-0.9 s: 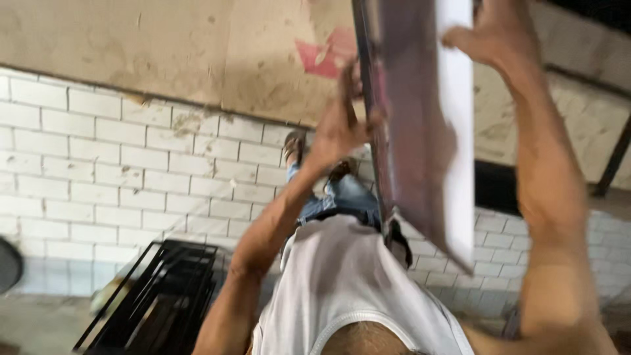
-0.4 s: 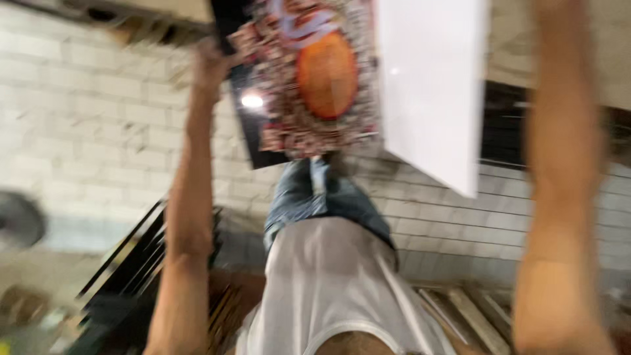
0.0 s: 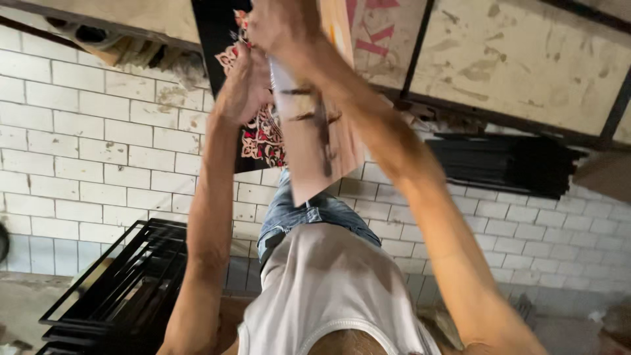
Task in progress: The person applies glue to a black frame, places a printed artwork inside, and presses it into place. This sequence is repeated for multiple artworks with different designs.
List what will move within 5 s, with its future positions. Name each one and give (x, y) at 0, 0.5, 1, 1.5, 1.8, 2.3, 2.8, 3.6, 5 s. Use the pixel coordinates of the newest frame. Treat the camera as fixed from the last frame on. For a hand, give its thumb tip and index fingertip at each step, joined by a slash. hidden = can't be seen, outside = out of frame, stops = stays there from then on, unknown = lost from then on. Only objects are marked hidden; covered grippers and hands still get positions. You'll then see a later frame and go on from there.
sailboat sunset print: (317, 94) (312, 76) (442, 57) (492, 80) (503, 71) stops
black rectangular frame: (523, 61) (523, 61) (523, 61) (523, 61) (523, 61) (523, 61) (537, 56) (542, 62) (532, 56)
ornate black and orange calligraphy print: (242, 69) (227, 77) stops
left hand: (252, 65)/(264, 51) (278, 121)/(279, 100) (404, 114)/(401, 103) (375, 97)/(363, 80) (392, 89)/(376, 75) (395, 85)/(377, 71) (399, 88)/(380, 70) (362, 102)/(358, 92) unknown
right hand: (257, 27)/(265, 13) (430, 178)/(421, 179) (540, 138)/(549, 125) (599, 129)/(606, 116) (602, 121)/(606, 109) (598, 108)/(602, 99) (600, 106)/(611, 95) (592, 159)/(590, 143) (533, 25)/outside

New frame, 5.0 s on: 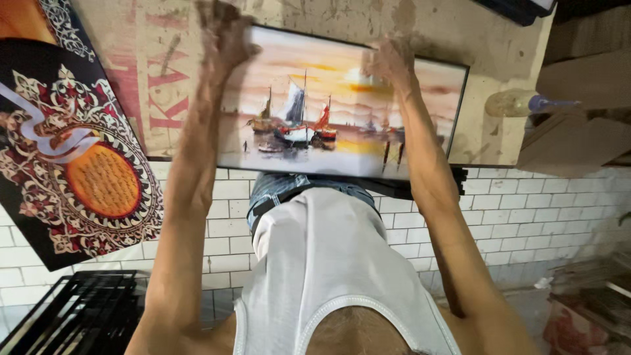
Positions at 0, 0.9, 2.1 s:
sailboat sunset print: (340, 106) (333, 114) outside
black rectangular frame: (340, 106) (364, 107) outside
right hand: (357, 63)/(360, 35) (418, 174)/(440, 168) unknown

